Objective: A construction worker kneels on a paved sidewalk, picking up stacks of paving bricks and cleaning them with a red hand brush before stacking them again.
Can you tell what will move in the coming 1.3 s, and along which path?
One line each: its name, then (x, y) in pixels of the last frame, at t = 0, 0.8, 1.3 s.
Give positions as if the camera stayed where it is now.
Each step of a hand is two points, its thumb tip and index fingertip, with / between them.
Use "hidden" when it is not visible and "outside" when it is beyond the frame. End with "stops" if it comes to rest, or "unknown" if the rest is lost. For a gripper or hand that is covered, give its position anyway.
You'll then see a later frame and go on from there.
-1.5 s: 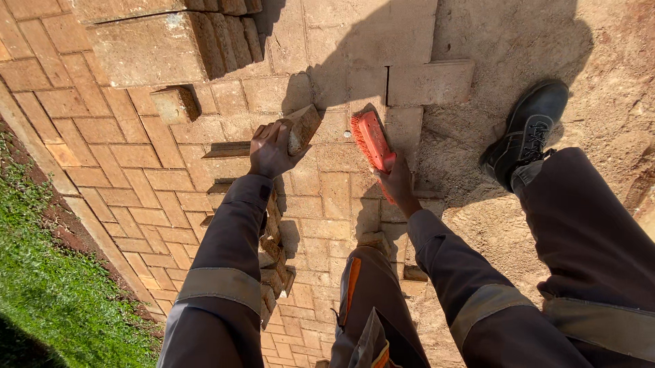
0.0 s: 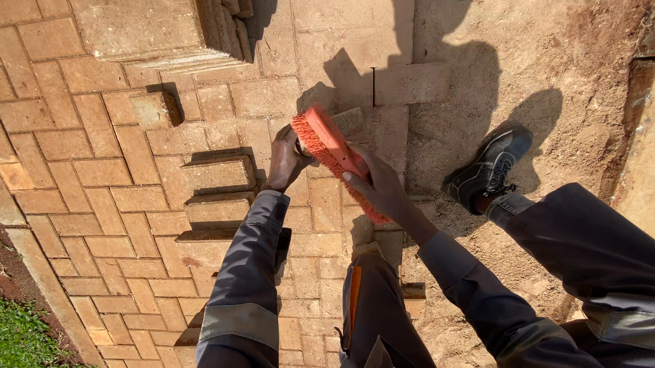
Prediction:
red hand brush: (338, 160) (398, 132) (400, 155)
tan paving brick: (338, 127) (347, 121) (368, 121)
left hand: (324, 151)/(314, 118) (341, 139)/(330, 106) (364, 136)/(349, 116)
right hand: (354, 163)/(359, 134) (390, 128)/(403, 108) (400, 163)/(416, 133)

